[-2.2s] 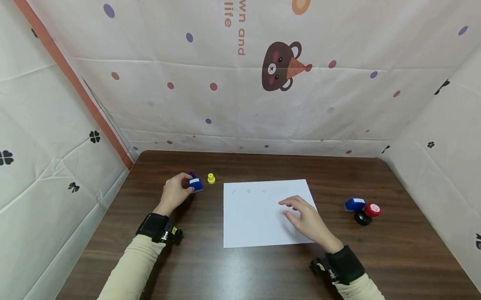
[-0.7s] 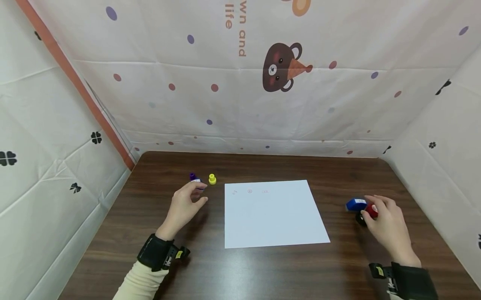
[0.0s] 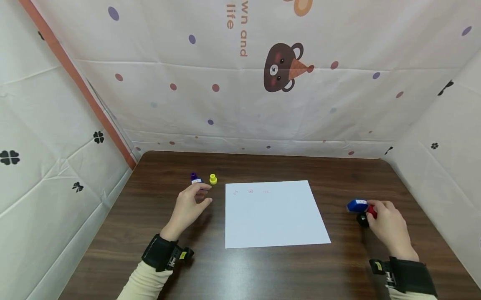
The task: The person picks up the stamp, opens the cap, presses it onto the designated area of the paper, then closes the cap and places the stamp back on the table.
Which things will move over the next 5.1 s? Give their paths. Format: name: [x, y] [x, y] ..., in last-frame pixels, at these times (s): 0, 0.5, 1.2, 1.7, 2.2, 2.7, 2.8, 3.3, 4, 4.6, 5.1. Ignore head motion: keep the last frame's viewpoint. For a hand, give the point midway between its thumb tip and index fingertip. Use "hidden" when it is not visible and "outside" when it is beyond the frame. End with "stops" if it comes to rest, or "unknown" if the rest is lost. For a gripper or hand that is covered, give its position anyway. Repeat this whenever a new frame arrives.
round stamp with red handle: [370, 213] [355, 210] [310, 196] [285, 196] [272, 198] [271, 200] [271, 200] [269, 202] [279, 194] [307, 192] [298, 184]
round black stamp cap: [362, 222] [341, 214] [295, 195] [271, 195] [258, 197] [256, 199] [256, 199] [254, 201] [243, 197] [216, 190] [215, 190]
left hand: [211, 196] [217, 197] [245, 197] [259, 197] [264, 199] [262, 201] [261, 202] [260, 204] [246, 198] [220, 191] [219, 192]
right hand: [375, 212] [360, 209] [318, 194] [293, 194] [279, 195] [277, 198] [277, 198] [275, 201] [290, 193] [316, 190] [305, 182]

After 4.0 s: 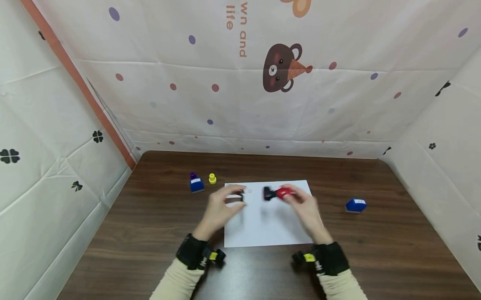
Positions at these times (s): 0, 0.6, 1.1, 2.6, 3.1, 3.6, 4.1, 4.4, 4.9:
round stamp with red handle: [277, 193] [306, 192] [296, 184] [281, 184] stops
round black stamp cap: [242, 196] [215, 189] [215, 189] [218, 194] [218, 195] [220, 195] stops
left hand: [245, 197] [219, 190] [219, 191] [221, 196] [221, 196] [223, 197] stops
right hand: [288, 193] [315, 189] [304, 181] [280, 182] [279, 183] stops

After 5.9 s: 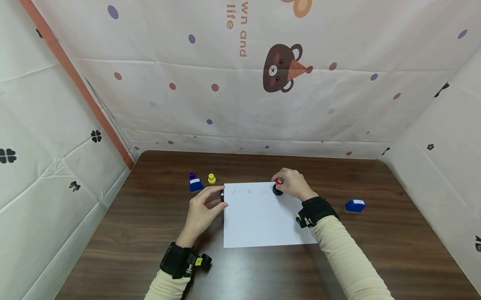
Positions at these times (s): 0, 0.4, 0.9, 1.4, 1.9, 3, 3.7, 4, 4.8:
round stamp with red handle: [278, 185] [278, 185] [278, 185] [286, 181] [290, 180] [269, 201] stops
round black stamp cap: [222, 196] [222, 197] [221, 196] [220, 195] [235, 199] [253, 202] stops
left hand: [226, 197] [226, 198] [225, 197] [225, 197] [239, 201] [259, 205] stops
right hand: [277, 185] [277, 185] [278, 184] [287, 179] [297, 178] [275, 201] stops

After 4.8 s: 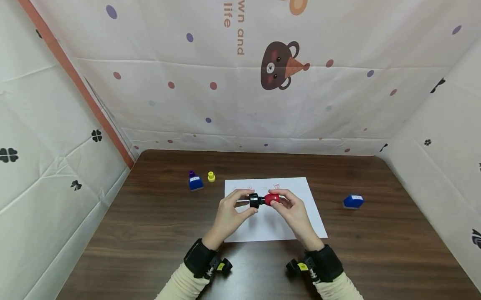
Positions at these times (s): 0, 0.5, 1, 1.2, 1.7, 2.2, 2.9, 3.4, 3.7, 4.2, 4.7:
round stamp with red handle: [267, 200] [261, 203] [259, 205] [257, 205] [240, 204] [205, 197] [185, 193] stops
round black stamp cap: [251, 200] [248, 206] [248, 211] [248, 211] [238, 214] [207, 207] [188, 202] stops
left hand: [258, 203] [260, 205] [263, 206] [261, 205] [243, 203] [205, 194] [183, 191] [181, 191] [178, 190] [179, 189] [193, 193]
right hand: [271, 199] [266, 199] [258, 200] [256, 200] [269, 204] [301, 202] [345, 193] [351, 197] [353, 199] stops

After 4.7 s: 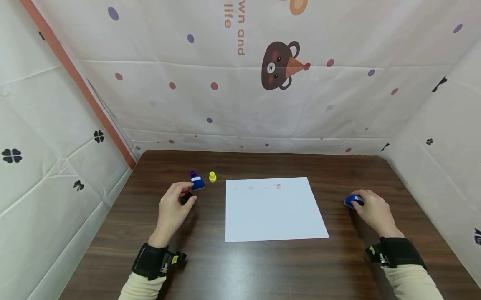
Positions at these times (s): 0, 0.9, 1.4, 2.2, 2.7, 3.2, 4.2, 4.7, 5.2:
blue rectangular stamp: [353, 201] [311, 189] [281, 194] [269, 199] [269, 199] [287, 193] [296, 187] [296, 184] [296, 183]
clear rectangular stamp cap: hidden [301, 189] [272, 194] [259, 198] [259, 198] [241, 191] [237, 192] [238, 196] [237, 196]
left hand: [194, 193] [239, 196] [259, 196] [263, 197] [260, 197] [244, 190] [240, 192] [241, 196] [240, 197]
right hand: [358, 200] [317, 188] [286, 191] [274, 196] [276, 195] [293, 191] [300, 184] [297, 182] [297, 181]

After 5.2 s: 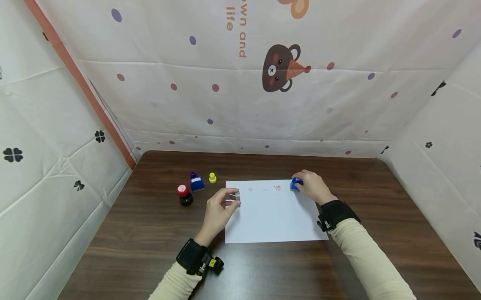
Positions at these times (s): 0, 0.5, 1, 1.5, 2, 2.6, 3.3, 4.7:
right hand: [297, 183] [297, 183] [297, 184] [297, 184] [296, 185] [296, 184] [296, 185] [302, 173]

